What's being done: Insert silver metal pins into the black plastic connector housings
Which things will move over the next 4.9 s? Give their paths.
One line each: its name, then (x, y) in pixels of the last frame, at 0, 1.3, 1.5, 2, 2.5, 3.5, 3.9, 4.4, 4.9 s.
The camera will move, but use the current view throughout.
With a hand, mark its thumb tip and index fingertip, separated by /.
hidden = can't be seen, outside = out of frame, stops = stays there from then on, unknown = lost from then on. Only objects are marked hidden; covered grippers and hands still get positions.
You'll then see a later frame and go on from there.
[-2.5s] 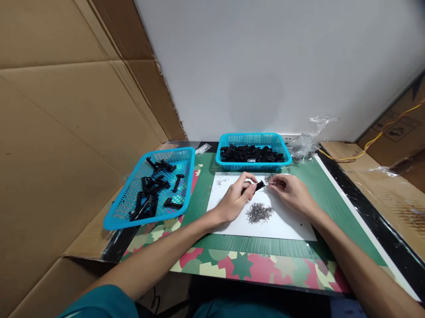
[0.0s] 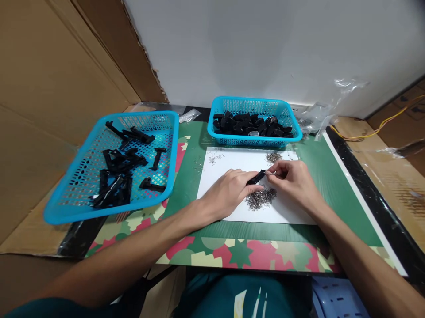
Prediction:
black plastic connector housing: (256, 178) (251, 175) (256, 164) (257, 161) (251, 165) (258, 179) stops
left hand: (263, 188)/(264, 178) (258, 181)/(261, 165) (256, 181)/(264, 177) (257, 182)/(261, 182) (254, 175)/(261, 163) (262, 189)/(264, 180) stops
right hand: (270, 176)/(268, 178) (271, 176)/(269, 178) (271, 175)/(268, 179) (261, 179)/(265, 186) (267, 175)/(265, 177) (270, 173)/(272, 178) (270, 172)/(271, 177) (270, 174)/(269, 177) (274, 170)/(269, 173)

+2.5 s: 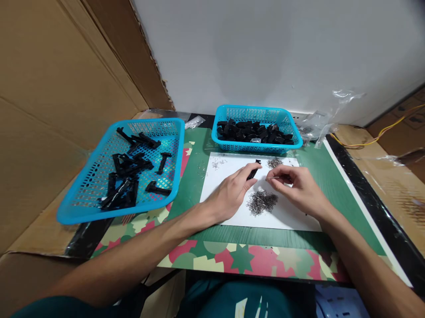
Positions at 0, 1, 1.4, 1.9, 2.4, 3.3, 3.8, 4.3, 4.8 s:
black plastic connector housing: (254, 170) (260, 183) (261, 183) (261, 185) (261, 184) (262, 184) (262, 185) (261, 182) (248, 163)
thin silver metal pin: hidden hidden hidden (271, 177) (273, 175) (280, 167) (282, 166) (282, 163) hidden
left hand: (256, 180)/(263, 168) (263, 194)/(266, 185) (264, 194)/(267, 185) (264, 194)/(266, 188) (265, 195)/(266, 186) (263, 193)/(266, 186) (262, 194)/(267, 185) (259, 189)/(270, 183) (253, 172)/(253, 168)
right hand: (268, 180)/(267, 182) (272, 178)/(273, 183) (271, 178)/(273, 182) (272, 179)/(271, 182) (275, 175)/(271, 178) (271, 167)/(273, 173) (270, 168)/(274, 175) (269, 166)/(272, 174) (296, 164)/(295, 170)

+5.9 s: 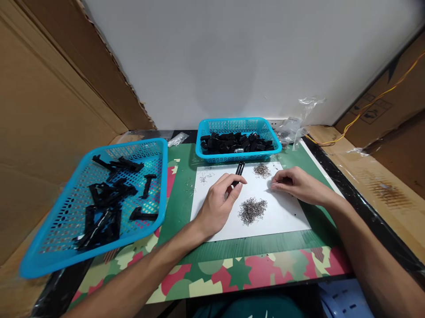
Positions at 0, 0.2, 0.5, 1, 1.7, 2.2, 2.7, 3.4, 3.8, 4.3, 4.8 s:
black plastic connector housing: (238, 174) (238, 174) (239, 176) (240, 178) (243, 177) (247, 181) (243, 181) (245, 182) (245, 179) (236, 176) (235, 173)
thin silver metal pin: hidden hidden hidden hidden hidden (255, 194) (259, 198) (259, 203) hidden hidden hidden
left hand: (243, 185)/(246, 186) (243, 185)/(246, 187) (243, 186)/(248, 187) (244, 188)/(250, 189) (247, 191)/(252, 191) (258, 197)/(254, 197) (248, 196)/(250, 196) (246, 199)/(251, 196) (253, 196)/(252, 193) (243, 188)/(244, 189) (241, 183)/(240, 174)
right hand: (270, 186)/(273, 191) (269, 186)/(270, 191) (254, 194)/(256, 196) (257, 190)/(257, 193) (257, 190)/(258, 192) (254, 194)/(249, 197) (256, 194)/(249, 197) (255, 198)/(254, 201) (255, 194)/(254, 196) (260, 197)/(258, 200) (258, 195)/(255, 199)

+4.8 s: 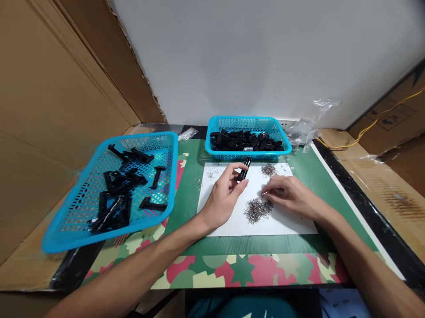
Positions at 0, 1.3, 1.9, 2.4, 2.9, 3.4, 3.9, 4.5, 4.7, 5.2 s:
black plastic connector housing: (244, 170) (250, 173) (253, 176) (262, 181) (261, 185) (257, 180) (259, 178) (261, 179) stops
thin silver metal pin: hidden hidden hidden hidden hidden hidden (282, 204) (276, 212) stops
left hand: (249, 180)/(248, 171) (254, 182)/(250, 171) (256, 185)/(258, 180) (264, 195)/(268, 195) (265, 197)/(262, 199) (259, 194)/(259, 196) (260, 192)/(251, 176) (262, 195)/(259, 178) (261, 195)/(257, 176) (265, 201)/(256, 177)
right hand: (265, 194)/(261, 197) (270, 200)/(265, 199) (277, 197)/(281, 200) (273, 194)/(271, 196) (268, 196)/(266, 195) (264, 194)/(263, 197) (273, 187)/(268, 193) (268, 193)/(261, 197) stops

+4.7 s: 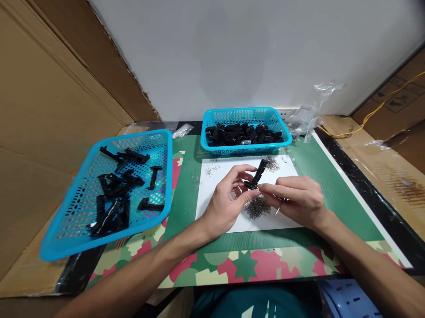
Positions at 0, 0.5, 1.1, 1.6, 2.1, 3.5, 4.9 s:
black plastic connector housing: (258, 175) (257, 177) (264, 181) (251, 184) (253, 182) (253, 175) (277, 127)
thin silver metal pin: (279, 208) (278, 208) (278, 200) (268, 198) hidden hidden hidden
left hand: (260, 190)/(255, 171) (264, 197)/(254, 171) (257, 183)/(265, 180) (250, 187)/(251, 180) (245, 187)/(247, 180) (244, 182)/(245, 177) (236, 177)/(245, 177)
right hand: (268, 188)/(258, 192) (265, 190)/(259, 195) (266, 187)/(260, 191) (261, 185)/(254, 187) (263, 167)/(258, 170) (290, 142)/(285, 144) (290, 126)/(289, 133)

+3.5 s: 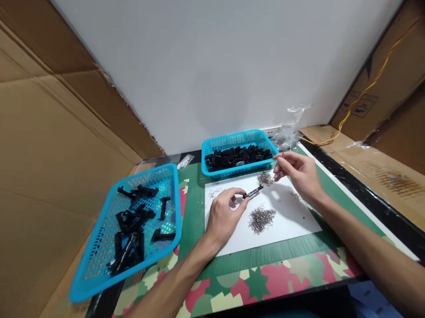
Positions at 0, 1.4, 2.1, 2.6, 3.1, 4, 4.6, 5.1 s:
black plastic connector housing: (253, 192) (264, 148) hidden hidden hidden hidden hidden hidden
black plastic connector housing: (163, 208) (163, 208) (163, 208) (163, 208) hidden hidden (228, 185) (230, 188)
left hand: (246, 200)/(246, 195) (237, 196)/(246, 195) unknown
right hand: (276, 160)/(273, 161) (274, 146)/(276, 150) (185, 205)/(189, 205) (161, 207)/(159, 208) (145, 212)/(148, 213) (138, 187)/(140, 190) (228, 190)/(232, 186) (272, 194)/(274, 194)

